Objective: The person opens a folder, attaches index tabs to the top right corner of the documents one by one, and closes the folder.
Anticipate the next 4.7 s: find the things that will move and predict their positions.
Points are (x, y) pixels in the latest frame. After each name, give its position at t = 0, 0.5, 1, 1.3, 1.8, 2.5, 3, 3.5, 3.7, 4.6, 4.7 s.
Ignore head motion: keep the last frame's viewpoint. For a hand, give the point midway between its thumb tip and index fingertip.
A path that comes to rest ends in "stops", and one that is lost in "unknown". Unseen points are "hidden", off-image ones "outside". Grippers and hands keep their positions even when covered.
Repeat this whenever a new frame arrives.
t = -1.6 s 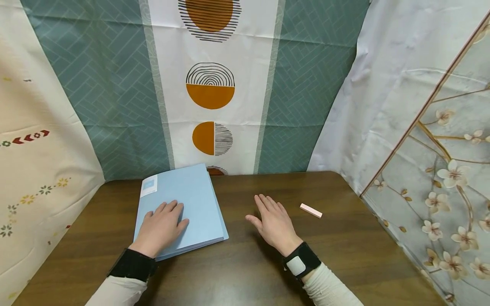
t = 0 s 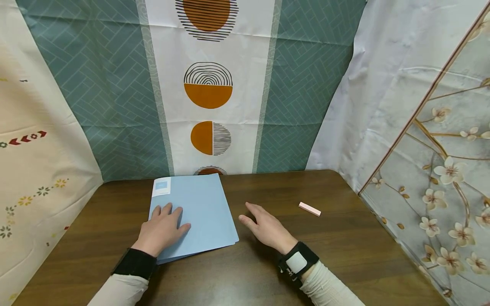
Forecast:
light blue folder with documents: (192, 216) (206, 216) (216, 217) (223, 216) (232, 217) (228, 215) (224, 222) (224, 221) stops
left hand: (182, 219) (194, 221) (206, 221) (213, 221) (220, 223) (232, 248) (230, 254) (233, 254) (234, 253) (228, 249) (227, 247)
right hand: (241, 211) (239, 215) (242, 223) (247, 227) (256, 231) (255, 231) (252, 237) (252, 235) (253, 233) (258, 216) (255, 218)

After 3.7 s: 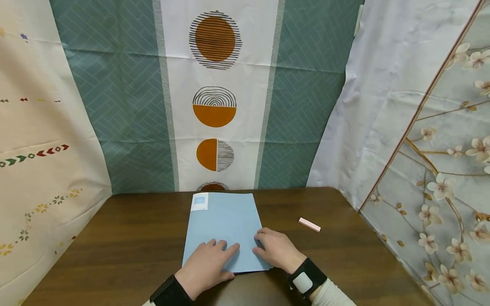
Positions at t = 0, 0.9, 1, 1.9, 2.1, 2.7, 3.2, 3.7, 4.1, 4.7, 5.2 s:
light blue folder with documents: (224, 231) (226, 229) (226, 228) (220, 230) (214, 231) (200, 230) (184, 229) (183, 229) (181, 232) (182, 236) (181, 238)
left hand: (233, 264) (227, 258) (227, 256) (201, 233) (193, 231) (154, 223) (149, 237) (188, 244) (196, 246) (195, 253) (195, 256)
right hand: (252, 245) (258, 228) (255, 230) (252, 251) stops

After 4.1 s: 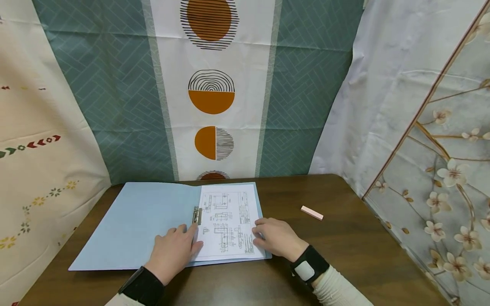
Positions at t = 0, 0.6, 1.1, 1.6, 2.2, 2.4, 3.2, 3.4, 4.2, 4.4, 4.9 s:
light blue folder with documents: (181, 223) (181, 227) (180, 229) (181, 229) (179, 230) (178, 230) (176, 232) stops
left hand: (196, 237) (195, 243) (195, 247) (195, 247) (197, 240) (201, 231) (210, 220) (207, 224) (206, 234) stops
right hand: (252, 240) (253, 242) (253, 243) (252, 241) (252, 240) (252, 241) (251, 242) (251, 242) (251, 242) (254, 238) (281, 224)

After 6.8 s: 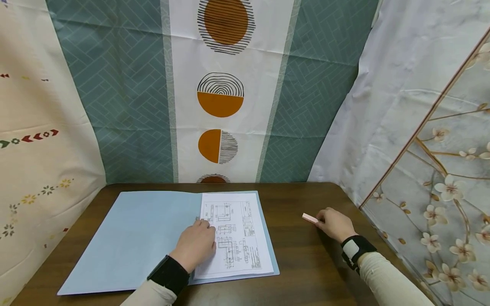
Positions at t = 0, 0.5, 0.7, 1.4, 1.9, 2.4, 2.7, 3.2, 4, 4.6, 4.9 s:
pad of pink index tabs: (312, 219) (310, 217) (306, 214) (258, 213) (240, 215) (233, 218) (231, 219) stops
left hand: (211, 239) (210, 239) (210, 239) (212, 239) (217, 229) (222, 219) (224, 224) (224, 225) stops
right hand: (315, 224) (314, 221) (310, 219) (262, 218) (244, 219) (237, 221) stops

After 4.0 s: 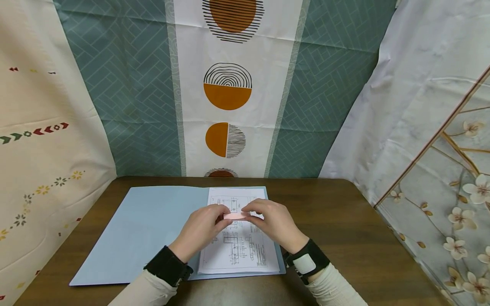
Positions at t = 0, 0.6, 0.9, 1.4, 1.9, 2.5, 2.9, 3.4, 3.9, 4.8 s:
pad of pink index tabs: (235, 217) (235, 218) (236, 219) (240, 223) (240, 227) (239, 226) (245, 238) (243, 259) (245, 281) (244, 289)
single pink index tab: hidden hidden hidden (239, 219) (240, 217) (243, 210) (248, 206) stops
left hand: (228, 222) (229, 224) (230, 225) (231, 228) (232, 229) (230, 230) (237, 242) (234, 264) (235, 285) (231, 297)
right hand: (241, 217) (241, 219) (242, 219) (244, 217) (245, 214) (251, 210) (255, 206) stops

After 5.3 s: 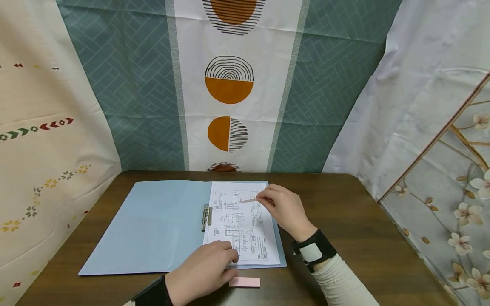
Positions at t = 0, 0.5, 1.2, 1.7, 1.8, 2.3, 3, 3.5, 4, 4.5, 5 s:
single pink index tab: (250, 200) (250, 200) (258, 195) (261, 186) (262, 185) (262, 185) (264, 188) stops
left hand: (233, 270) (221, 230) stops

